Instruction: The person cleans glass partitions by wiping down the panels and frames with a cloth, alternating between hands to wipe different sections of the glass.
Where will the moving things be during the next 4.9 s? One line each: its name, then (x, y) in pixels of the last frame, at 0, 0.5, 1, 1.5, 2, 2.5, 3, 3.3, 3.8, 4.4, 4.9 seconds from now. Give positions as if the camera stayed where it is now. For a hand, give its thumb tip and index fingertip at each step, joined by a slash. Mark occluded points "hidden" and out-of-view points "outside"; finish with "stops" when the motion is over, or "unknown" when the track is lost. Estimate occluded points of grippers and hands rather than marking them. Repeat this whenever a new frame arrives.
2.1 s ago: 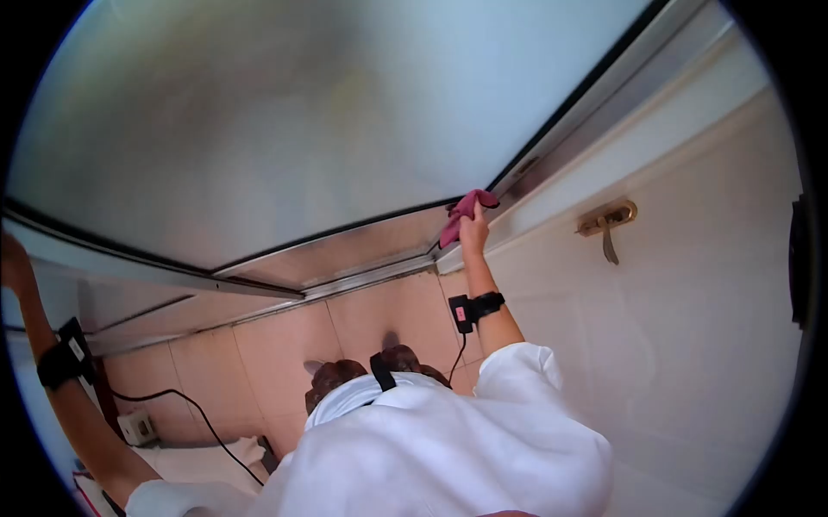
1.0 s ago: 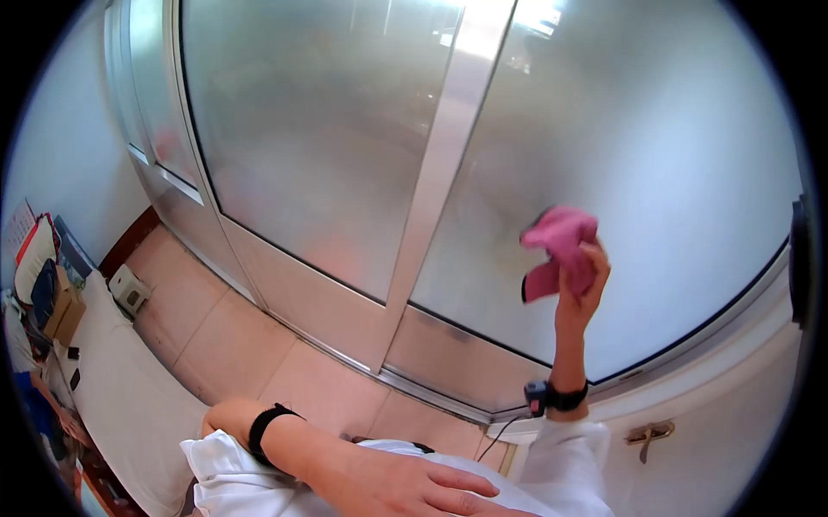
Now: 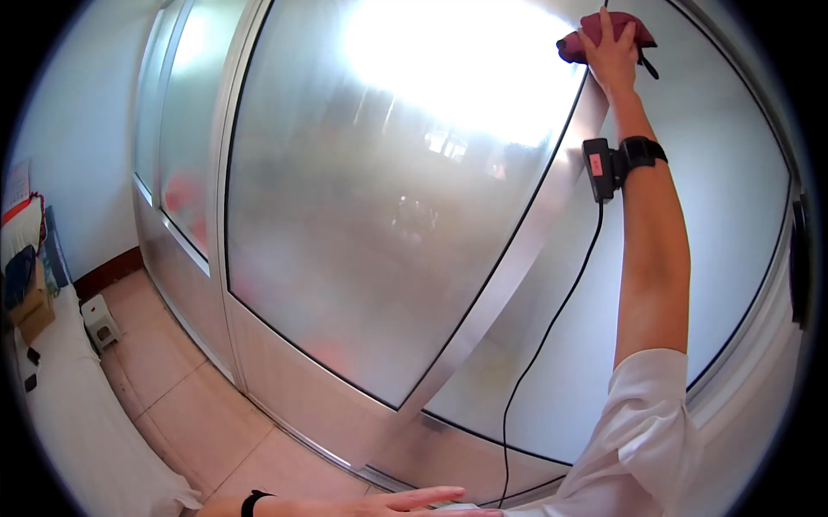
pink cleaning cloth with black trim: (605, 36) (498, 279) (450, 373) (464, 368) (421, 487) (421, 472) (399, 440) (401, 450) (404, 454) (407, 457) (400, 437)
left hand: outside (404, 472)/(403, 482) (416, 506)/(426, 516) (375, 454)/(391, 448) (367, 477)/(373, 472) (394, 461)/(397, 449) (389, 417)/(409, 427) (394, 441)/(384, 435) (381, 428)/(377, 413) (392, 447)/(423, 428) (389, 456)/(390, 430)
right hand: (584, 31)/(605, 9) (471, 288)/(502, 261) (426, 384)/(442, 363) (440, 377)/(467, 358) (431, 489)/(441, 473) (439, 476)/(424, 458) (416, 462)/(407, 455) (417, 459)/(409, 456) (424, 458)/(435, 450) (402, 462)/(411, 443) (413, 440)/(404, 433)

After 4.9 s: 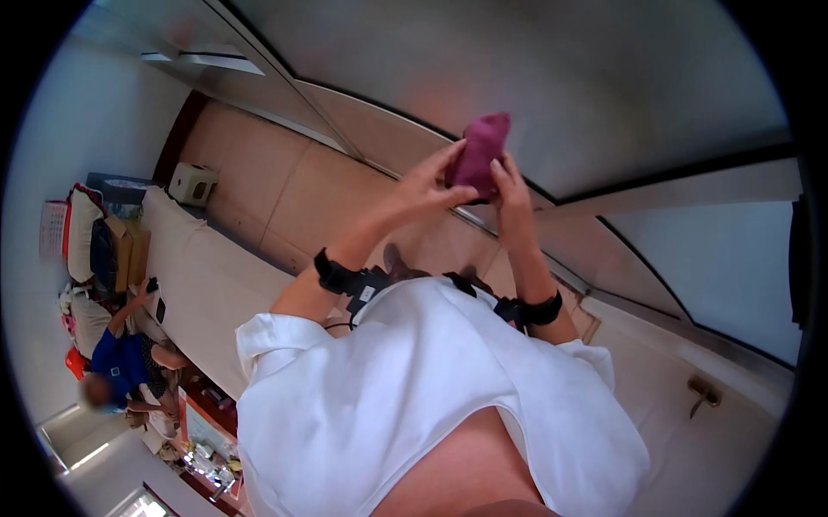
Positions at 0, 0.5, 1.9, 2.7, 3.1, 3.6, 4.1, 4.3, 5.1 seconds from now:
right hand: (497, 161)/(489, 149) (715, 220)/(750, 222) (709, 173)/(747, 184) unknown

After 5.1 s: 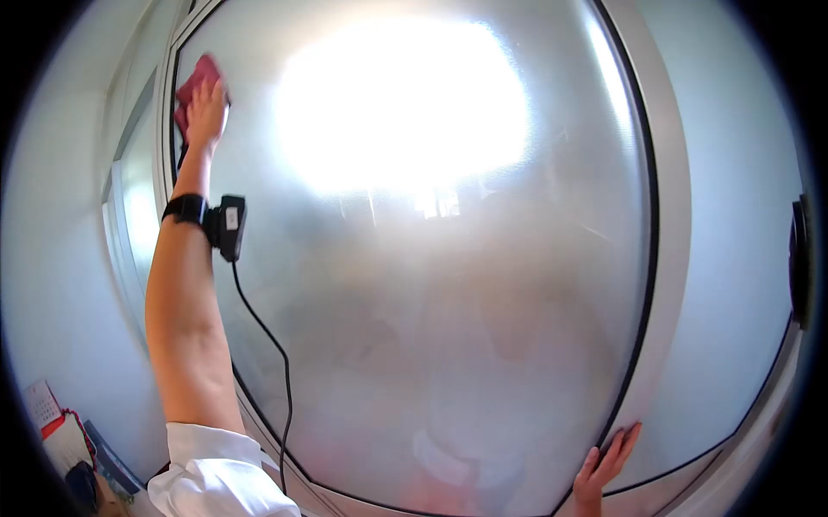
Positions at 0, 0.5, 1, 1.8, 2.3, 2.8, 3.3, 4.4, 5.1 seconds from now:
pink cleaning cloth with black trim: (201, 93) outside (366, 18) (209, 112) (499, 13) (309, 64) (185, 149) (499, 41) (161, 191)
left hand: (223, 84)/(216, 73) (525, 2)/outside (262, 28)/(254, 12) (232, 109)/(216, 93) (529, 46)/outside (322, 97)/(315, 56) (194, 162)/(185, 134) (542, 87)/(532, 33) (181, 191)/(166, 175)
right hand: (599, 445)/(622, 423) (585, 429)/(610, 408) (584, 422)/(611, 399) (587, 416)/(612, 395) (586, 417)/(612, 394) (583, 412)/(611, 389) (611, 422)/(641, 399) (611, 412)/(635, 384) (615, 417)/(640, 392)

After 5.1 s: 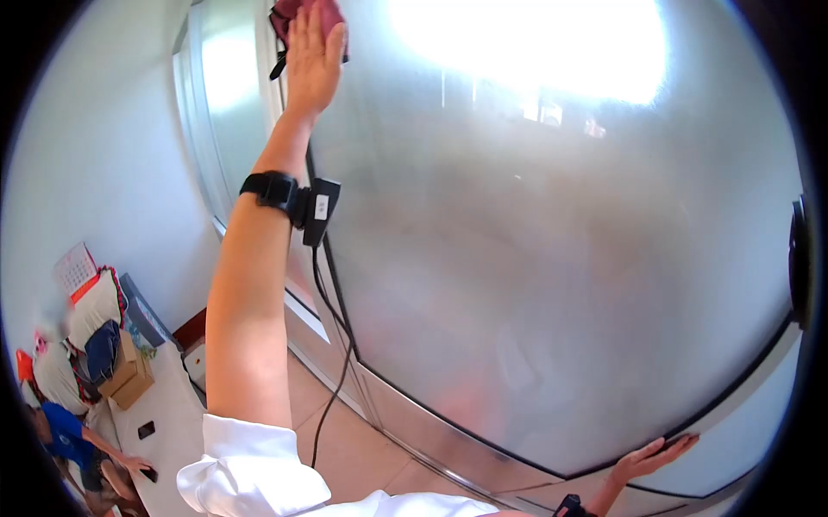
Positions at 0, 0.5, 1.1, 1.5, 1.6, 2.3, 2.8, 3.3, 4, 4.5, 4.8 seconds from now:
pink cleaning cloth with black trim: (308, 23) (659, 74) (759, 270) (388, 9) (328, 24) (740, 77) (773, 301) (415, 60) (429, 109) (759, 327) (709, 313)
left hand: (343, 28)/(317, 6) (682, 147)/(680, 65) (738, 311)/(762, 287) (425, 34)/outside (369, 36)/(342, 2) (741, 154)/(752, 94) (754, 340)/(780, 308) (447, 99)/(439, 41) (474, 152)/(433, 98) (741, 358)/(765, 330) (682, 348)/(711, 327)

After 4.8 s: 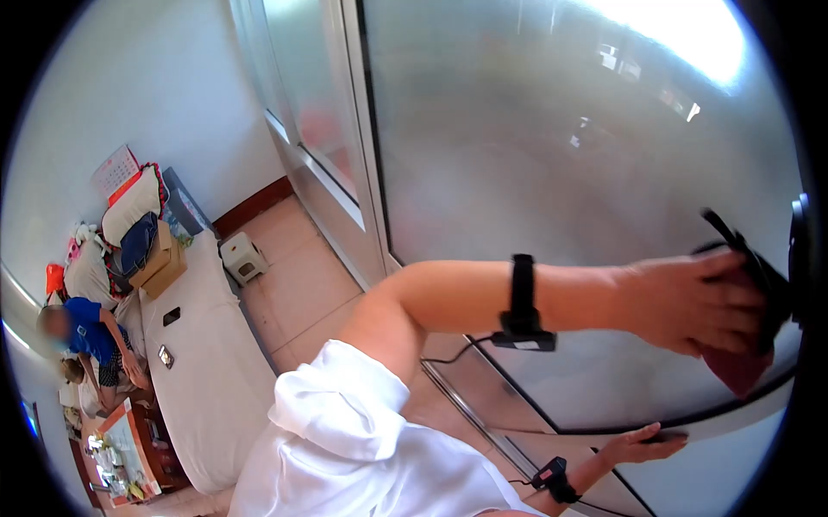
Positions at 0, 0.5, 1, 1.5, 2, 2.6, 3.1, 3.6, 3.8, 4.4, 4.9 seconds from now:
pink cleaning cloth with black trim: (740, 318) (397, 72) (444, 120) (738, 370) (636, 131) (409, 99) (683, 357) (621, 330) (481, 159) (421, 181) (633, 384)
left hand: (705, 342)/(738, 334) (438, 104)/(407, 61) (491, 153)/(454, 109) (707, 396)/(734, 379) (621, 211)/(646, 153) (441, 124)/(409, 93) (648, 373)/(664, 361) (595, 347)/(618, 338) (501, 208)/(496, 168) (452, 205)/(422, 181) (605, 391)/(617, 387)
right hand: (660, 425)/(683, 437) (659, 427)/(681, 438) (660, 424)/(681, 433) (653, 423)/(676, 430) (659, 423)/(682, 432) (657, 421)/(678, 433) (647, 416)/(671, 429) (643, 418)/(668, 432) (637, 417)/(660, 428) (636, 422)/(655, 431) (634, 429)/(651, 427)

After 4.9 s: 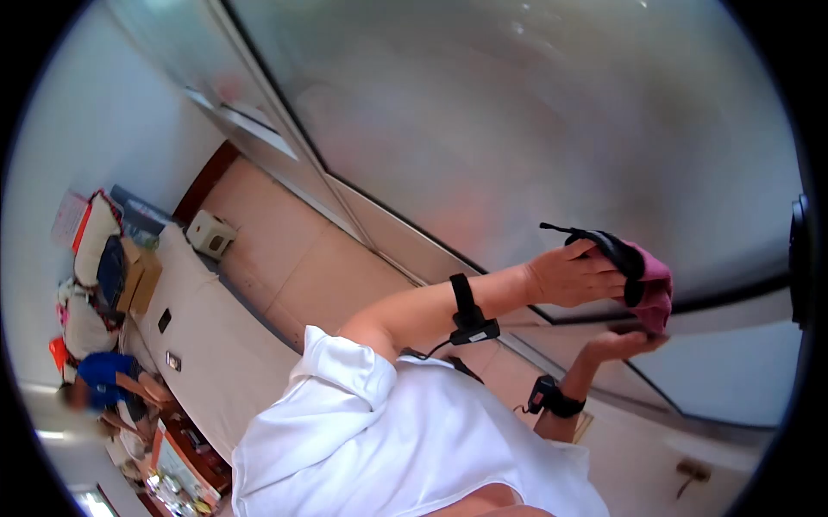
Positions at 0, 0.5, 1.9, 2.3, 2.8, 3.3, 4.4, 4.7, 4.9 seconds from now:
pink cleaning cloth with black trim: (637, 278) (581, 239) (606, 240) (482, 215) (453, 234) (631, 240) (352, 122) (354, 136) (382, 155)
left hand: (601, 289)/(616, 283) (544, 241)/(570, 243) (563, 244)/(594, 246) (460, 225)/(483, 226) (450, 216)/(464, 223) (380, 218)/(397, 220) (283, 259)/(294, 258) stops
right hand: (646, 335)/(666, 328) (653, 330)/(670, 319) (633, 273)/(659, 279) (612, 293)/(629, 281) (445, 246)/(458, 214) (574, 235)/(604, 216) (354, 144)/(343, 133) (359, 155)/(348, 145) (387, 176)/(372, 165)

